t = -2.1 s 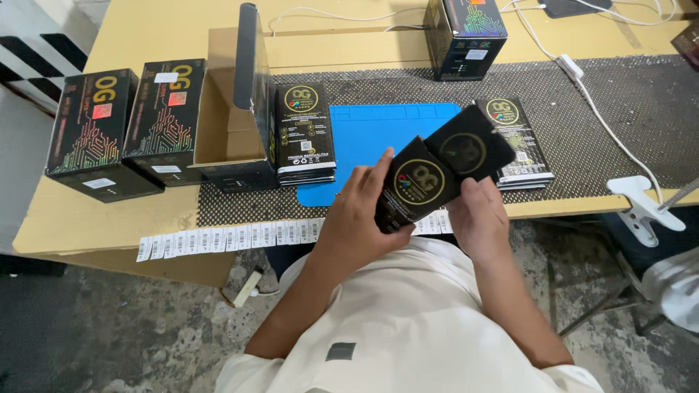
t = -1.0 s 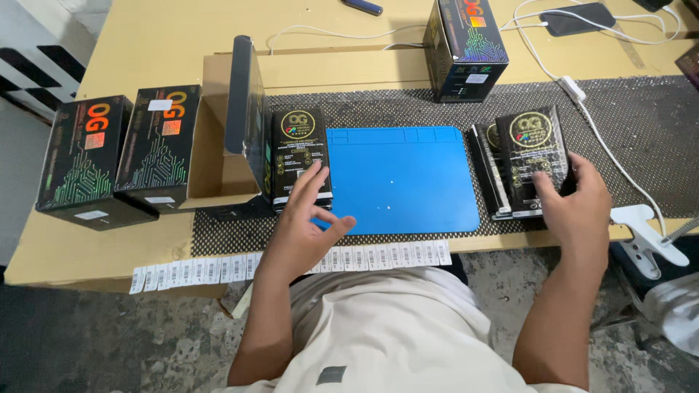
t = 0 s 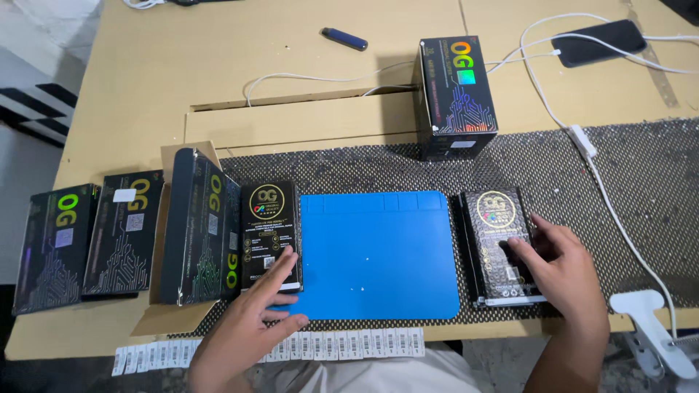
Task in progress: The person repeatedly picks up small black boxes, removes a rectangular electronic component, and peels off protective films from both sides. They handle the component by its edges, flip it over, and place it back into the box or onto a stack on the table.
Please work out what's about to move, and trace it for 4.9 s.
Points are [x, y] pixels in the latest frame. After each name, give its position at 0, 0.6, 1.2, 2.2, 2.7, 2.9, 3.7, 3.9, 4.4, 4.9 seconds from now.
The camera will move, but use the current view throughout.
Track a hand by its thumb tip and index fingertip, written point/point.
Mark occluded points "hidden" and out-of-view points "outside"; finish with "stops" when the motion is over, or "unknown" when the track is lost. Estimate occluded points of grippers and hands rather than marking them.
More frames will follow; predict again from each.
black OG sleeve pack: [269, 234] [269, 234] [269, 234] [269, 234] [278, 242] [285, 256] [373, 301] [380, 295] [381, 295] [349, 356]
left hand: [303, 317]/[293, 249] [298, 343]/[293, 275] [246, 373]/[247, 303] [288, 314]/[275, 262] [288, 312]/[284, 275] [287, 314]/[285, 287] [338, 334]/[327, 292] [365, 328]/[334, 272] [367, 323]/[356, 283] [367, 361]/[365, 284]
right hand: [514, 240]/[532, 213] [539, 219]/[538, 207] [576, 196]/[556, 208] [540, 226]/[531, 208] [551, 221]/[543, 207] [582, 232]/[583, 222] [444, 282]/[451, 265] [456, 275]/[449, 264] [512, 270]/[506, 285] [543, 237]/[552, 270]

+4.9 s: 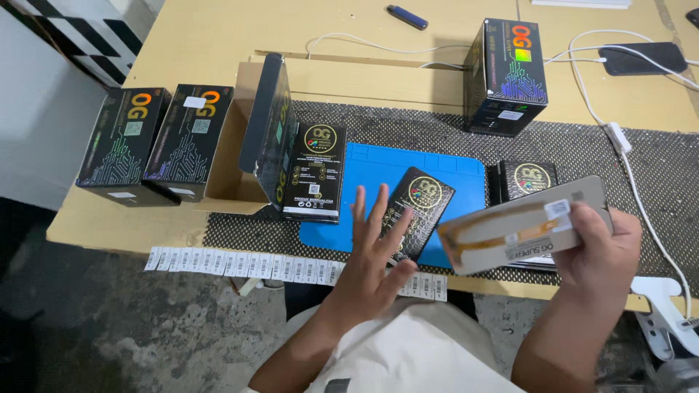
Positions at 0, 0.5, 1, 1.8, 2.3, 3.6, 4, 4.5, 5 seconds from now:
phone display panel: [524, 226] [452, 187] [388, 129] [398, 147] [393, 144] [329, 126] [384, 151] [400, 153] [402, 154]
left hand: [411, 267]/[414, 208] [399, 238]/[418, 177] [388, 233]/[378, 131] [391, 240]/[379, 142] [386, 238]/[380, 141] [358, 191]/[311, 121] [396, 248]/[371, 146] [414, 244]/[386, 153] [416, 239]/[386, 150]
right hand: [577, 205]/[581, 238] [532, 196]/[500, 178] [405, 233]/[414, 243] [418, 235]/[425, 260] [421, 232]/[433, 257] [420, 306]/[420, 297] [416, 277]/[422, 261] [417, 272]/[433, 258] [424, 276]/[434, 264]

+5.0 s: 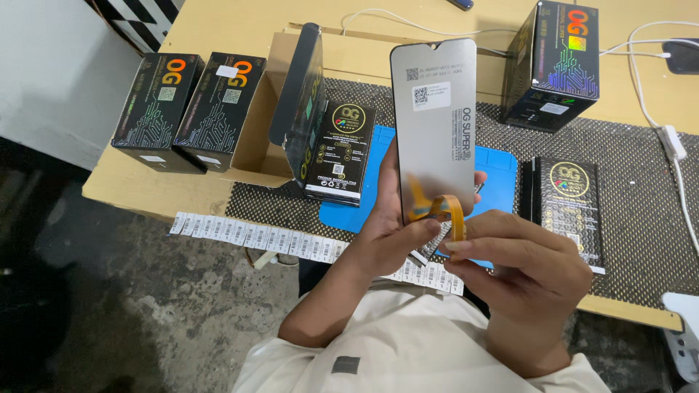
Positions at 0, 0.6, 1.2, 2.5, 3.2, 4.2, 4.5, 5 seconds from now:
phone display panel: [435, 131] [437, 130] [418, 128] [458, 148] [504, 231] [515, 221] [520, 215] [462, 164]
left hand: [441, 220]/[417, 128] [439, 214]/[419, 126] [424, 174]/[404, 116] [433, 203]/[438, 134] [453, 279]/[498, 192] [465, 273]/[495, 181] [467, 267]/[491, 181] [439, 220]/[443, 140]
right hand: [445, 260]/[457, 249] [443, 269]/[456, 251] [474, 201]/[476, 193] [474, 218]/[496, 148] [588, 215]/[553, 161] [604, 210]/[573, 192] [584, 190]/[598, 185] [473, 247]/[474, 243]

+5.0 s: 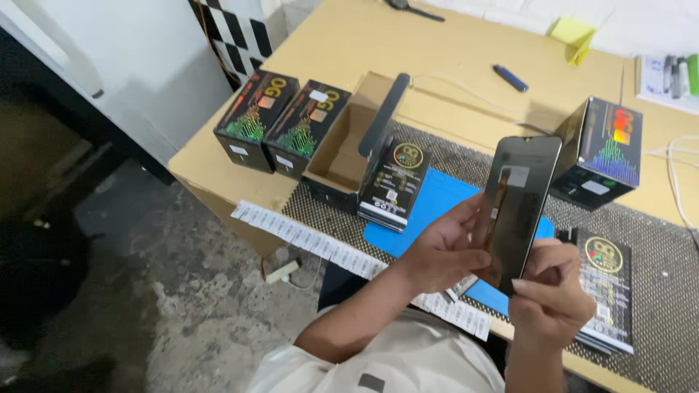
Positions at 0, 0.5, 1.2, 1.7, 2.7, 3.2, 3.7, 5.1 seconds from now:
phone display panel: [516, 213] [515, 197] [512, 221] [525, 219] [465, 281] [467, 268] [501, 229] [525, 227]
left hand: [487, 257]/[499, 191] [490, 239]/[488, 170] [485, 265]/[516, 203] [507, 287]/[539, 256] [488, 250]/[506, 238] [480, 241]/[491, 209] [461, 264]/[486, 274] [481, 276]/[481, 248]
right hand: [514, 290]/[515, 286] [547, 274]/[562, 260] [508, 242]/[534, 200] [528, 240]/[520, 204] [461, 291]/[450, 253] [468, 273]/[476, 205] [499, 244]/[506, 217] [541, 226]/[542, 232]

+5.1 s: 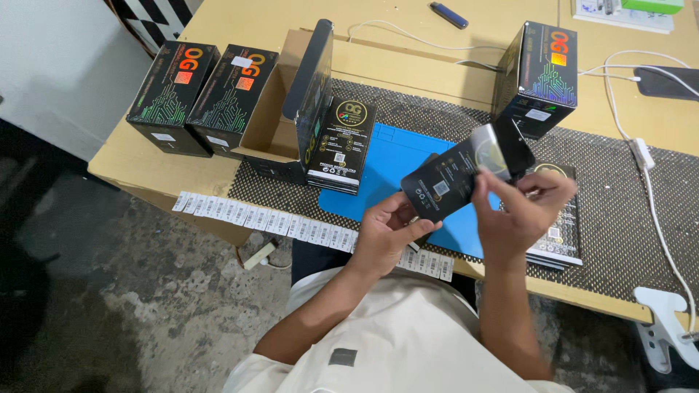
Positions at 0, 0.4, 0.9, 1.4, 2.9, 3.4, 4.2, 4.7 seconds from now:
phone display panel: [467, 169] [428, 146] [459, 164] [487, 170] [481, 179] [478, 189] [464, 186] [461, 188]
clear printed protective film: [457, 175] [400, 229] [460, 254] [462, 261] [477, 261] [456, 268] [438, 264] [449, 254]
left hand: [434, 225]/[430, 198] [405, 208]/[396, 188] [399, 215]/[401, 187] [398, 207]/[407, 174] [402, 210]/[406, 159] [392, 211]/[392, 152] [381, 207]/[382, 150] [379, 210]/[382, 153]
right hand: [483, 166]/[484, 171] [426, 283]/[423, 279] [550, 254]/[536, 252] [557, 270]/[540, 263] [548, 267]/[537, 269] [539, 295]/[521, 278] [525, 292]/[510, 274] [536, 268]/[524, 260]

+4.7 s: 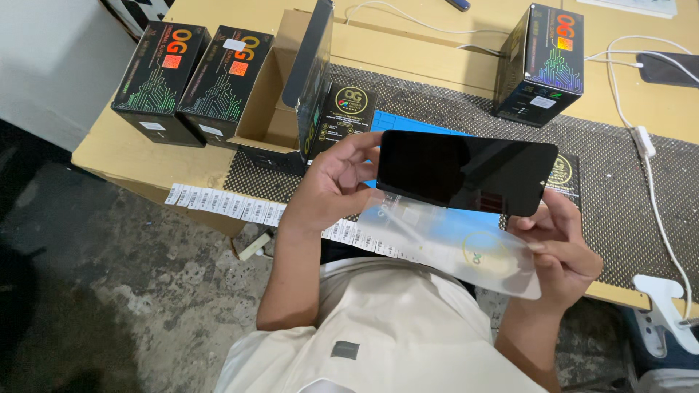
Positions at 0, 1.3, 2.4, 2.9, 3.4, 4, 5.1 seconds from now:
phone display panel: [466, 174] [472, 192] [470, 192] [473, 190] [470, 193] [475, 211] [425, 124]
clear printed protective film: [453, 242] [472, 194] [470, 193] [473, 184] [478, 183] [478, 209] [425, 124]
left hand: [381, 197]/[384, 137] [386, 202]/[395, 146] [393, 174]/[408, 165] [399, 175]/[412, 165] [399, 181]/[411, 178] [408, 196]/[418, 202] [430, 184]/[416, 151]
right hand: [542, 256]/[529, 248] [554, 235]/[560, 229] [555, 224]/[555, 221] [567, 189]/[569, 191] [571, 180]/[574, 183] [579, 172]/[590, 179] [466, 200]/[470, 178]

